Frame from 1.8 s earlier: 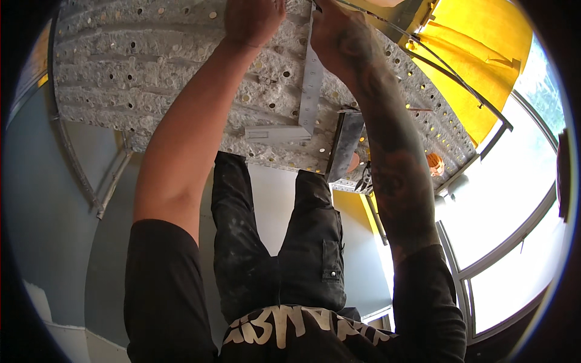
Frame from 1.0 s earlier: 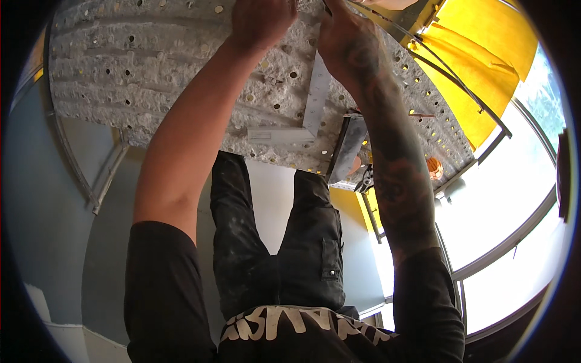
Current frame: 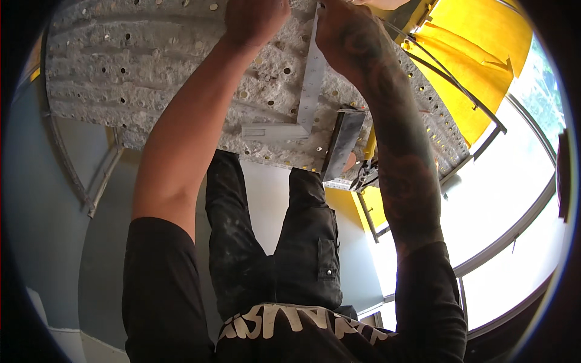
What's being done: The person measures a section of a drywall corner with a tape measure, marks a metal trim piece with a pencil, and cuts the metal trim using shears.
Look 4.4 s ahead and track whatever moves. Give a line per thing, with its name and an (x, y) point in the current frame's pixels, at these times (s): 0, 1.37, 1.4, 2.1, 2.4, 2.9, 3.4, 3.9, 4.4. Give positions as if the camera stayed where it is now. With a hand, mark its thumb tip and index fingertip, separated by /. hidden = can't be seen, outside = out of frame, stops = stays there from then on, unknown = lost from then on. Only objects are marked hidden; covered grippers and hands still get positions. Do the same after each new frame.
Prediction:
utility knife: hidden hidden hidden (408, 93) (392, 206) outside outside outside outside
short orange pencil: hidden hidden hidden hidden (264, 70) (282, 254) outside outside outside
left hand: outside outside outside outside (269, 29)/(274, 41) outside outside outside outside
right hand: (331, 21)/outside (329, 24)/outside (330, 24)/outside (390, 112)/(410, 91) (383, 217)/(393, 202) outside outside outside outside

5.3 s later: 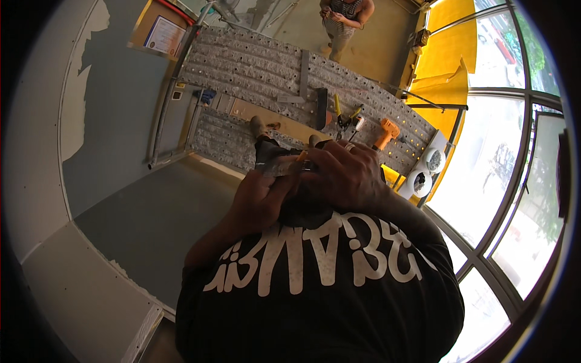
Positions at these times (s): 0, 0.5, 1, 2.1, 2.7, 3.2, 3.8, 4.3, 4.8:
utility knife: (304, 166) (299, 171) (299, 163) (303, 164) (294, 174) (339, 131) (288, 167) (283, 174) (336, 116)
short orange pencil: (301, 158) (296, 166) (292, 157) hidden (289, 169) (258, 169) (281, 165) (280, 163) (254, 178)
left hand: (293, 171)/(303, 159) (286, 182)/(296, 166) (277, 166)/(287, 161) (270, 177)/(280, 169) (273, 182)/(281, 176) (246, 172)/(260, 169) (271, 176)/(277, 180) (272, 179)/(280, 178) (244, 181)/(256, 177)
right hand: (305, 177)/(315, 154) (300, 183)/(310, 162) (308, 171)/(311, 150) (308, 174)/(309, 153) (295, 187)/(298, 161) (335, 142)/(344, 133) (296, 175)/(296, 156) (289, 184)/(286, 161) (330, 124)/(334, 114)

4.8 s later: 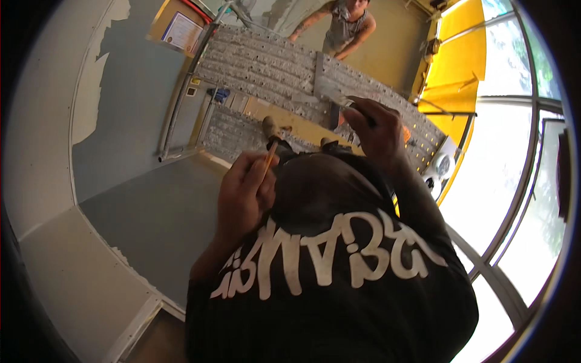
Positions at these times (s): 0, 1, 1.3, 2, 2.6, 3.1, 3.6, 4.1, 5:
utility knife: (350, 103) (304, 116) (308, 117) (316, 121) (317, 118) (319, 116) (304, 93) (315, 104) (320, 94)
short orange pencil: (270, 158) (264, 140) (269, 135) (282, 124) hidden hidden (293, 87) (310, 95) (283, 109)
left hand: (259, 160)/(271, 158) (259, 144)/(270, 142) (275, 145)/(278, 147) (273, 128)/(283, 134) (298, 99)/(307, 107) (293, 115)/(297, 119) (286, 102)/(290, 111) (298, 107)/(309, 105) (274, 110)/(285, 109)
right hand: (344, 111)/(348, 102) (309, 127)/(312, 111) (309, 139)/(309, 119) (310, 133)/(309, 112) (337, 105)/(338, 96) (315, 123)/(316, 107) (308, 106)/(308, 78) (319, 116)/(319, 86) (324, 106)/(321, 80)

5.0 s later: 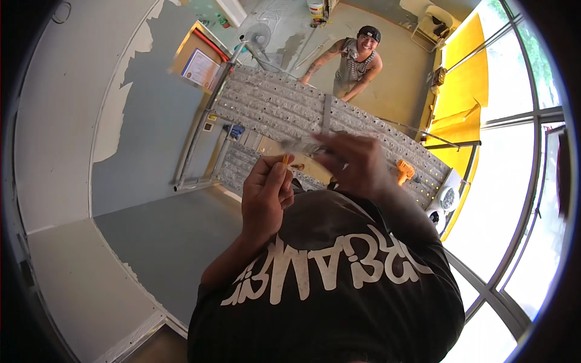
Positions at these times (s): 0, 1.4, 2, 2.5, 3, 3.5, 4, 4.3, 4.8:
utility knife: (318, 148) (326, 122) (278, 177) (313, 131) (275, 173) (273, 168) (321, 93) (270, 160) (317, 98)
short orange pencil: (286, 161) (279, 199) (274, 167) (262, 175) (271, 165) (260, 161) (258, 173) (260, 152) (260, 178)
left hand: (278, 161)/(288, 160) (269, 203)/(281, 202) (266, 178)/(273, 179) (253, 180)/(265, 179) (263, 173)/(273, 181) (253, 171)/(264, 171) (249, 172)/(264, 176) (252, 162)/(267, 156) (251, 177)/(265, 180)
right hand: (321, 158)/(318, 135) (327, 135)/(324, 119) (283, 186)/(278, 159) (310, 142)/(308, 122) (283, 180)/(275, 154) (279, 175)/(271, 149) (318, 101)/(316, 86) (278, 168)/(270, 145) (315, 108)/(313, 94)

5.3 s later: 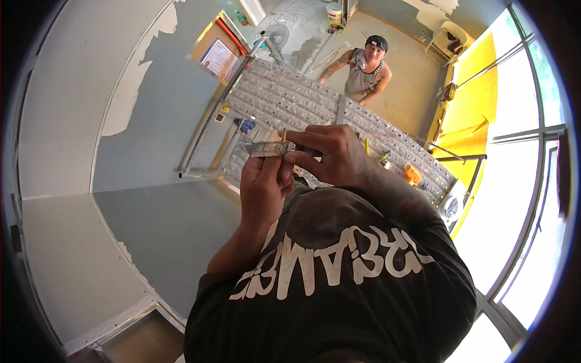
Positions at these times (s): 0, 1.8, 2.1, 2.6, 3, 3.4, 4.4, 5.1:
utility knife: (288, 148) (300, 153) (296, 159) (297, 162) (297, 163) (295, 171) (290, 173) (287, 169)
short orange pencil: (283, 139) (293, 145) (293, 151) (294, 155) (293, 158) (289, 163) (284, 167) (281, 163)
left hand: (274, 145)/(283, 151) (287, 153)/(291, 135) (288, 163)/(295, 138) (291, 165)/(297, 144) (290, 167)/(295, 148) (289, 172)/(293, 151) (283, 178)/(285, 156) (278, 170)/(278, 150)
right hand: (292, 157)/(288, 135) (301, 161)/(298, 142) (299, 171)/(297, 150) (300, 172)/(299, 150) (300, 173)/(299, 151) (298, 178)/(295, 160) (294, 184)/(290, 164) (291, 178)/(289, 157)

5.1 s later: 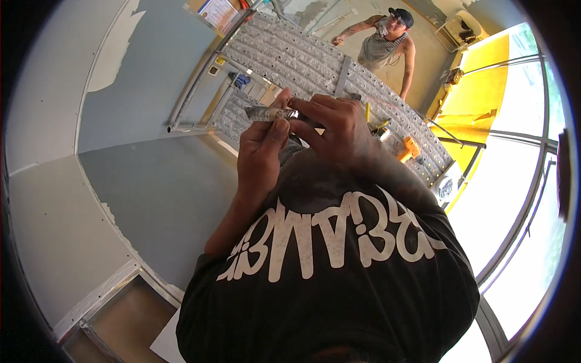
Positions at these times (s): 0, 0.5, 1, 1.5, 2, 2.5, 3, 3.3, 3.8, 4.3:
short orange pencil: (283, 108) (282, 114) (277, 113) (279, 109) (284, 111) (284, 109) (279, 103) (277, 105) (272, 103) (275, 107)
left hand: (280, 115)/(280, 93) (281, 123)/(288, 102) (277, 124)/(278, 97) (275, 125)/(282, 94) (282, 125)/(289, 97) (280, 115)/(290, 97) (277, 108)/(279, 94) (276, 115)/(286, 95) (272, 111)/(274, 92) (273, 118)/(276, 96)
right hand: (294, 125)/(294, 100) (292, 128)/(291, 104) (291, 132)/(289, 107) (292, 128)/(293, 103) (294, 133)/(293, 110) (294, 123)/(294, 100) (292, 117)/(292, 92) (289, 123)/(288, 101) (285, 121)/(282, 96) (286, 125)/(285, 100)

